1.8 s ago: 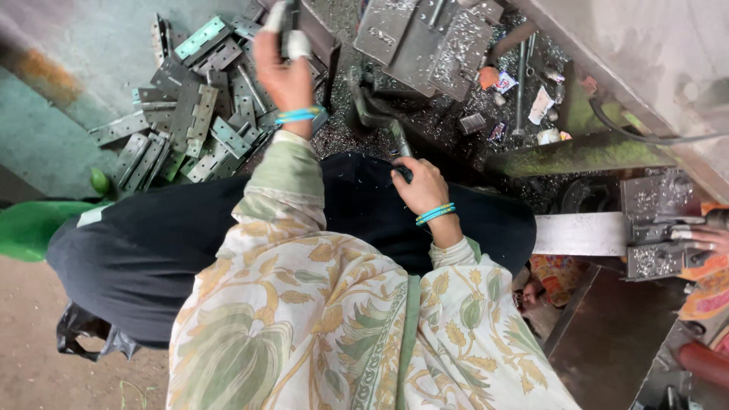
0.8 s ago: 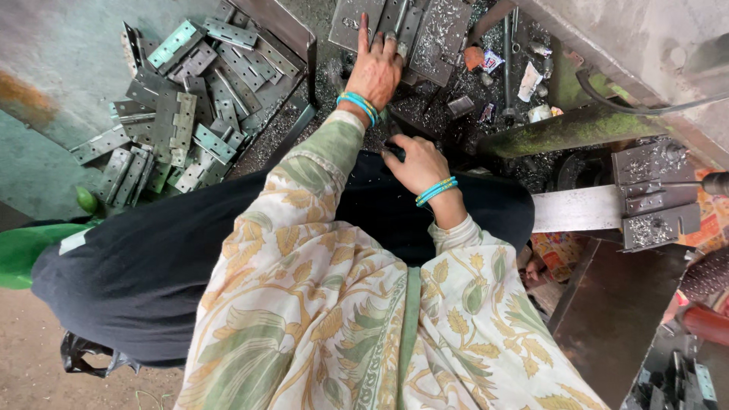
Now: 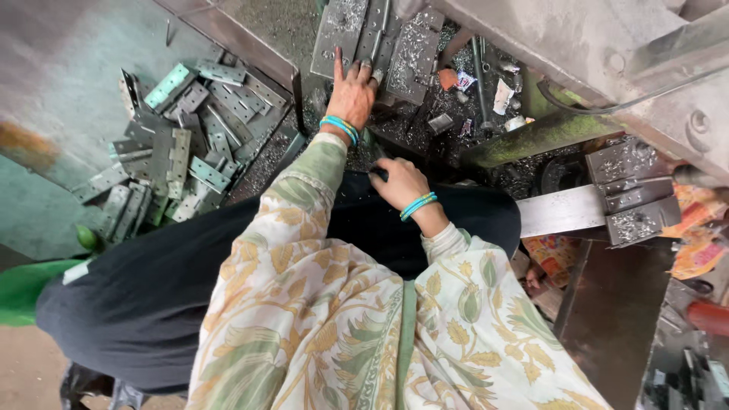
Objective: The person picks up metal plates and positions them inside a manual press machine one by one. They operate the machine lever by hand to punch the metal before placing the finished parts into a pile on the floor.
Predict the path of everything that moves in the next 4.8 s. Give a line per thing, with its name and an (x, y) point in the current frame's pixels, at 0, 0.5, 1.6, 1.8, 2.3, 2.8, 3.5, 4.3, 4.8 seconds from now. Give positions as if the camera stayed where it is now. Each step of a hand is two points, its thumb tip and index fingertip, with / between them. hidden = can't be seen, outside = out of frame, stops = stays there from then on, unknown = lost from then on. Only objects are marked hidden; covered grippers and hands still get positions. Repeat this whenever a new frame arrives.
metal press lever with black grip: (375, 154) (389, 170) (371, 166) (379, 154) (372, 170) (369, 158) (370, 166) (380, 167) (368, 174)
left hand: (369, 87)/(376, 75) (376, 87)/(385, 77) (369, 82)/(374, 69) (367, 75)/(369, 61) (362, 72)/(366, 58) (362, 62)/(360, 58) (368, 60)/(371, 48) (353, 47)/(359, 33) (349, 47)/(348, 27)
right hand: (373, 179)/(378, 168) (379, 195)/(384, 182) (368, 201)/(369, 190) (374, 183)/(380, 172) (366, 202)/(367, 190) (367, 187)/(371, 175) (366, 200)/(371, 186) (374, 210)/(373, 195) (363, 213)/(363, 199)

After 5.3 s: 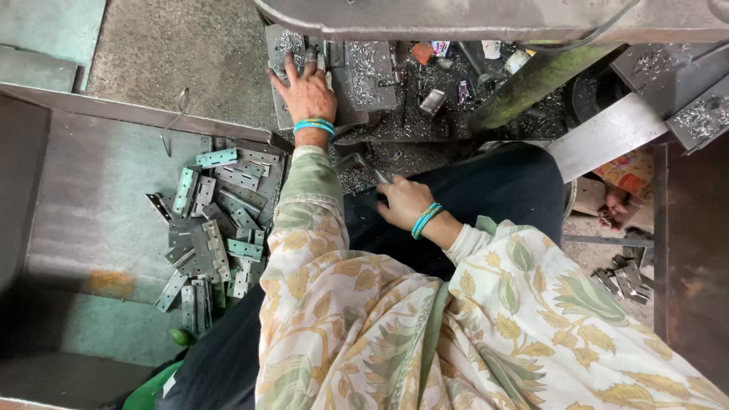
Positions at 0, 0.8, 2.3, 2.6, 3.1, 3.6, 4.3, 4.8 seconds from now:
metal press lever with black grip: (374, 173) (381, 177) (363, 177) (378, 151) (389, 175) (389, 175) (375, 177) (376, 184)
steel hinge: (326, 59) hidden (308, 112) (306, 104) (342, 90) (337, 80) (329, 74) (327, 58)
left hand: (319, 83)/(319, 69) (324, 95)/(314, 75) (288, 136)/(290, 123) (288, 132)/(284, 123) (322, 119)/(317, 104) (343, 116)/(333, 101) (335, 108)/(331, 95) (330, 91)/(325, 74)
right hand: (379, 206)/(380, 192) (389, 216)/(383, 204) (356, 211)/(358, 197) (364, 168)/(371, 131) (376, 95)/(378, 83) (369, 134)/(359, 111) (392, 210)/(387, 195) (393, 211)/(387, 197)

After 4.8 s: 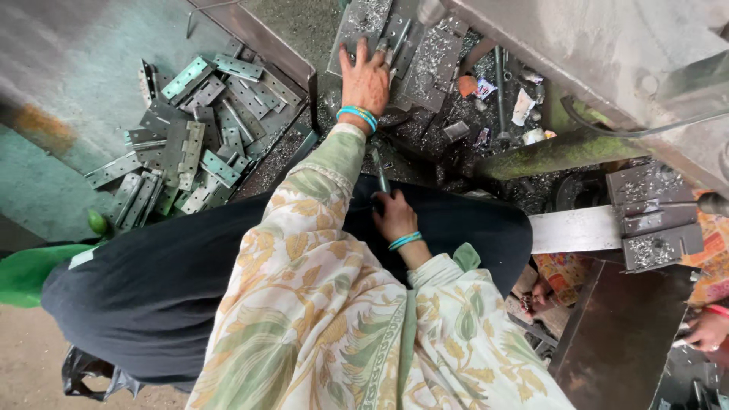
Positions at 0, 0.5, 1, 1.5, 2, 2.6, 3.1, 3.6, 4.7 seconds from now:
metal press lever with black grip: (380, 177) (374, 181) (376, 186) (367, 168) (366, 163) (367, 156) (376, 152) (385, 161) (385, 161)
steel hinge: hidden hidden hidden hidden hidden hidden (273, 96) (321, 77) (389, 64)
left hand: (383, 72)/(386, 55) (386, 69)/(383, 58) (388, 68)/(387, 55) (311, 115)/(302, 95) (279, 111)/(279, 91) (286, 90)/(287, 88) (261, 78)/(265, 69) (306, 70)/(303, 59) (382, 94)/(378, 85)
right hand: (374, 210)/(376, 194) (369, 213)/(371, 201) (371, 213)/(373, 202) (375, 197)/(378, 188) (373, 195)/(376, 187) (372, 191)/(377, 182) (376, 190)/(380, 181) stops

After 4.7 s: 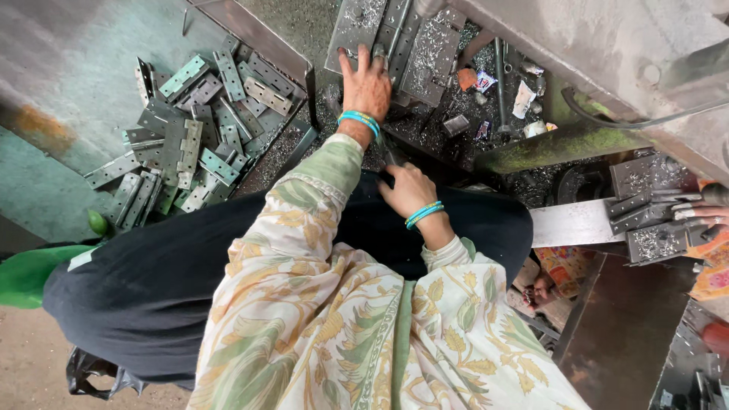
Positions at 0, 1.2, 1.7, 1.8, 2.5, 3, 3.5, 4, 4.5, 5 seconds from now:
metal press lever with black grip: (386, 154) (384, 150) (380, 166) (382, 162) (381, 154) (379, 164) (396, 144) (402, 144) (392, 155) (392, 155)
steel hinge: (390, 55) (393, 35) (399, 33) (401, 34) (402, 19) (390, 23) (379, 62) (378, 64) (396, 77) (396, 48)
left hand: (383, 85)/(379, 76) (382, 72)/(385, 56) (379, 73)/(383, 56) (379, 68)/(383, 55) (382, 57)/(381, 48) (378, 61)/(376, 55) (360, 102)/(359, 85) (362, 82)/(357, 70) (370, 70)/(360, 41) (379, 80)/(381, 64)
right hand: (379, 184)/(387, 173) (379, 178)/(386, 168) (377, 200)/(379, 188) (380, 193)/(385, 181) (379, 187)/(386, 175) (370, 195)/(375, 183) (369, 175)/(376, 166) (394, 145)/(412, 121) (415, 98)/(420, 84) (385, 183)/(390, 161)

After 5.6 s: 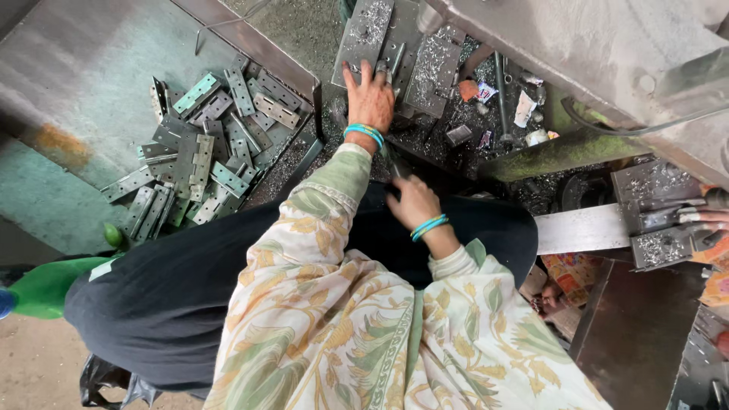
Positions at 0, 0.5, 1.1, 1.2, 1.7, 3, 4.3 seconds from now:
metal press lever with black grip: (393, 167) (392, 160) (389, 163) (389, 165) (390, 164) (386, 170) (378, 186)
steel hinge: (396, 63) (397, 61) (396, 66) (395, 65) (398, 63) (398, 57) (403, 37)
left hand: (389, 92)/(383, 85) (389, 96)/(383, 86) (386, 102)/(382, 90) (386, 101)/(382, 93) (388, 99)/(385, 89) (385, 90)/(384, 82) (391, 68)/(388, 57)
right hand: (388, 199)/(393, 187) (388, 185)/(395, 176) (390, 191)/(394, 181) (389, 195)/(393, 184) (389, 190)/(396, 180) (387, 201)/(392, 190) (378, 214)/(381, 204)

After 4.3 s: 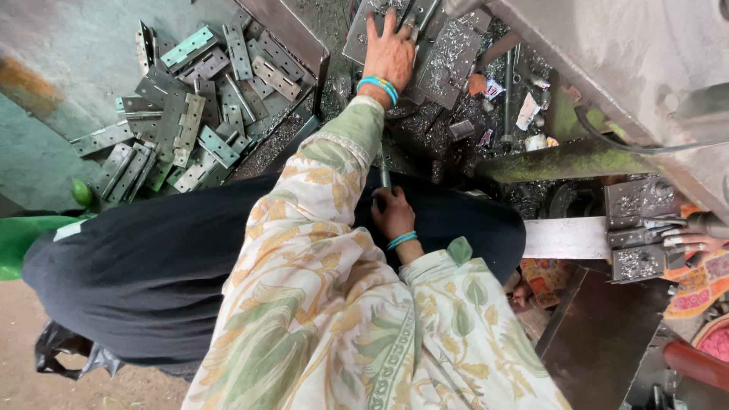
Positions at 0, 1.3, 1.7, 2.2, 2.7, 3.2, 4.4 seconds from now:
metal press lever with black grip: (384, 173) (377, 163) (379, 160) (383, 157) (387, 151) (396, 149) (399, 159)
steel hinge: hidden hidden hidden hidden (161, 81) (342, 55) (413, 54)
long brassy steel hinge: (188, 128) (188, 128) (188, 128) (182, 95) (180, 84) (199, 104) (199, 104)
left hand: (409, 52)/(407, 40) (212, 169)/(172, 181) (236, 165)/(212, 157) (235, 127)/(211, 113) (184, 112)/(166, 100) (320, 69)/(300, 44) (396, 85)/(390, 84)
right hand: (374, 201)/(379, 191) (372, 194)/(377, 188) (373, 193)/(379, 187) (378, 192)/(382, 186) (381, 187)/(386, 182) (385, 182)/(390, 174) (390, 191)/(394, 180)

